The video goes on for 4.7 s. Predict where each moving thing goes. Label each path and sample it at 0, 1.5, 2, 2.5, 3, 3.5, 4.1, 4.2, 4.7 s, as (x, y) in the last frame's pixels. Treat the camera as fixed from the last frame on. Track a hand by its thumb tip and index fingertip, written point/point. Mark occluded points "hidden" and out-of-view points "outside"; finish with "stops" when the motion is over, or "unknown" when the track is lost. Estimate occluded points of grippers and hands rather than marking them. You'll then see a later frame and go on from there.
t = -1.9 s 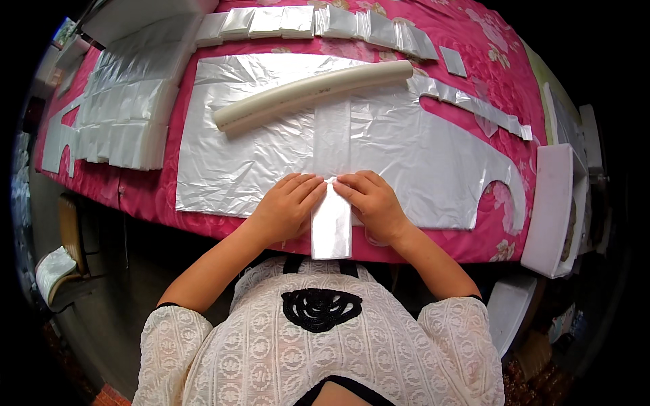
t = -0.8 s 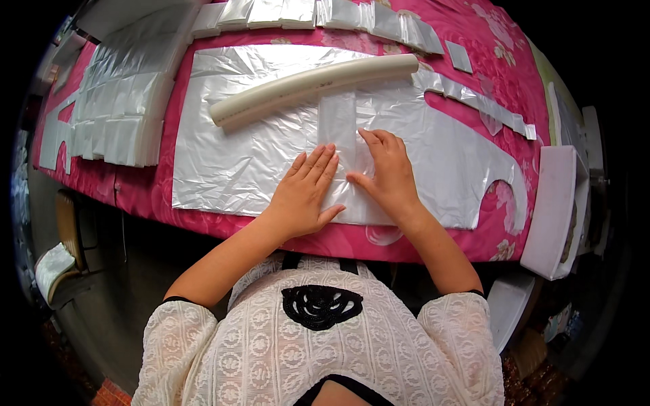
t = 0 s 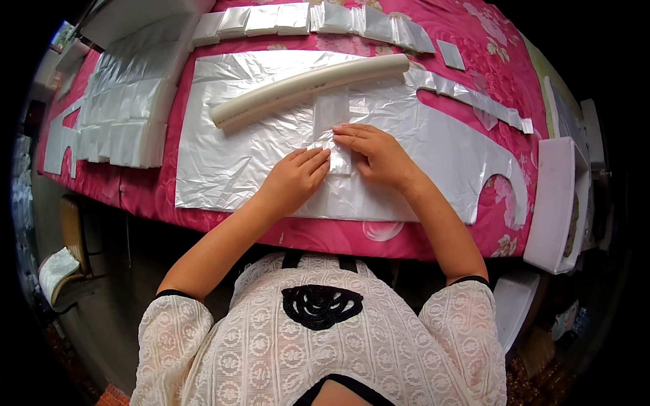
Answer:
cream plastic pipe: (309, 84) (309, 84) (309, 84) (309, 84) (309, 84) (309, 84) (309, 84) (309, 90) (362, 144)
folded white plastic apron: (334, 145) (330, 152) (335, 152) (334, 152) (261, 236) (363, 124) (451, 55) stops
left hand: (317, 174)/(327, 160) (321, 170)/(314, 129) (353, 185)/(328, 132) (340, 188)/(318, 136) (266, 244)/(275, 245) (278, 233)/(276, 215) (287, 232)/(289, 217) (296, 230)/(300, 215) (315, 239)/(327, 219)
right hand: (361, 155)/(338, 138) (343, 150)/(353, 167) (342, 152)/(352, 168) (359, 157)/(367, 143) (249, 236)/(247, 195) (382, 127)/(383, 122) (418, 57)/(425, 40) (368, 85)/(365, 56) (405, 187)/(403, 147)

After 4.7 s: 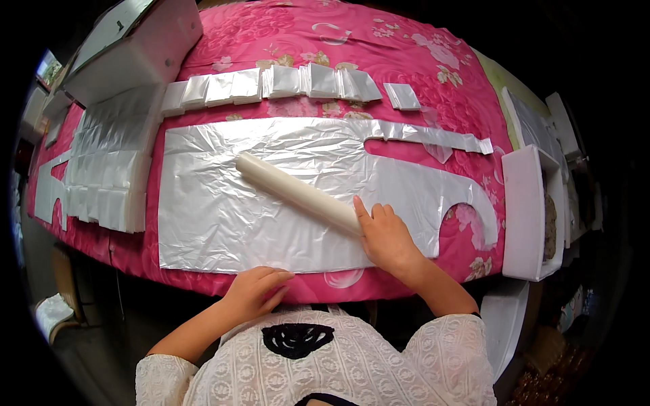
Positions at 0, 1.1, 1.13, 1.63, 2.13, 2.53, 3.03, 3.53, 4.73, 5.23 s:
cream plastic pipe: (317, 201) (342, 217) (342, 217) (346, 217) (347, 218) (351, 218) (352, 222) (350, 216) stops
thin white plastic apron: (320, 183) (360, 207) (360, 207) (357, 221) (279, 201) (272, 201) (278, 204) (259, 197) (255, 195) (243, 196)
left hand: (283, 291)/(291, 273) (350, 250)/(354, 208) (351, 250)/(354, 208) (361, 233)/(359, 221) (207, 210)/(210, 214) (208, 190)/(215, 173) (336, 236)/(337, 200) (343, 236)/(339, 200) (336, 242)/(331, 210) (240, 191)/(229, 176)
right hand: (363, 234)/(357, 198) (479, 204)/(481, 199) (479, 205)/(480, 200) (352, 267)/(355, 251) (340, 296)/(361, 292) (349, 295)/(361, 291) (349, 295)/(366, 293) (360, 135)/(351, 141) (211, 227)/(206, 167) (233, 239)/(221, 175)

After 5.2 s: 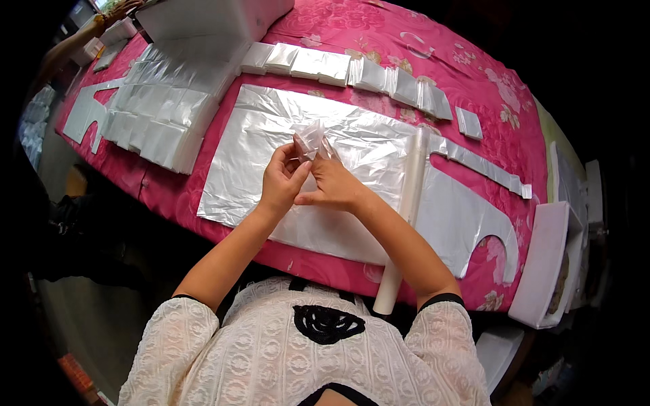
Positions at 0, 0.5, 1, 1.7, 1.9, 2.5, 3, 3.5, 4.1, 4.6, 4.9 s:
cream plastic pipe: (407, 215) (407, 215) (407, 215) (387, 219) (354, 206) (297, 192) (281, 184) (245, 182) (237, 171) (261, 164) (276, 171)
thin white plastic apron: (325, 167) (331, 169) (330, 175) (326, 179) (309, 171) (285, 173) (281, 170) (252, 161) (240, 142) (264, 132) (280, 141)
left hand: (310, 164)/(301, 146) (302, 171)/(299, 162) (283, 169)/(275, 150) (244, 177)/(240, 159) (252, 181)/(248, 162) (235, 209)/(231, 189) (225, 221)/(220, 202) (228, 238)/(219, 220) (222, 266)/(242, 238) (265, 272)/(272, 250) (271, 268)/(282, 246)
right hand: (293, 206)/(294, 143) (422, 154)/(433, 112) (545, 198)/(539, 187) (358, 245)/(359, 208) (325, 253)/(313, 217) (297, 210)/(285, 176) (301, 186)/(296, 156) (235, 176)/(230, 150) (224, 138)/(235, 124) (242, 137)/(253, 120) (255, 151)/(269, 134)

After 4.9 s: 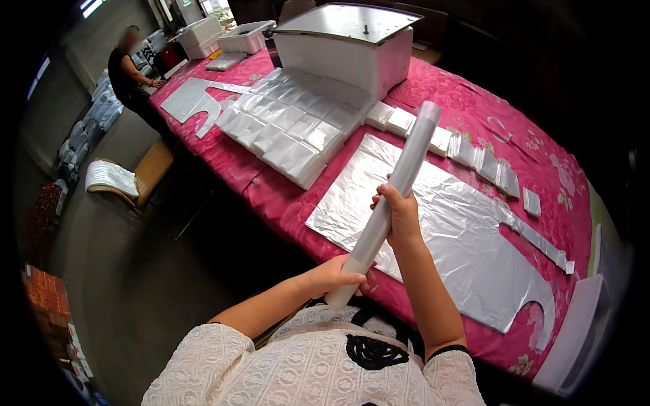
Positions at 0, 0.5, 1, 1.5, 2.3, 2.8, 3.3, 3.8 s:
cream plastic pipe: (390, 205) (384, 230) (373, 268) (371, 269) (367, 275) (418, 256) (417, 253) (490, 234)
thin white plastic apron: (401, 183) (396, 213) (392, 254) (393, 255) (453, 242) (422, 243) (426, 237) (427, 238)
left hand: (368, 278)/(373, 268) (366, 260)/(365, 269) (345, 296)/(342, 299) (339, 299)/(339, 298) (289, 304)/(301, 303) (398, 253)/(411, 240) (391, 312)/(410, 275) (392, 318)/(416, 282)
right hand: (382, 184)/(388, 177) (392, 198)/(397, 192) (460, 203)/(458, 203) (432, 220)/(431, 226) (507, 214)/(505, 217) (464, 202)/(463, 205) (461, 207)/(467, 196) (490, 262)/(500, 243)

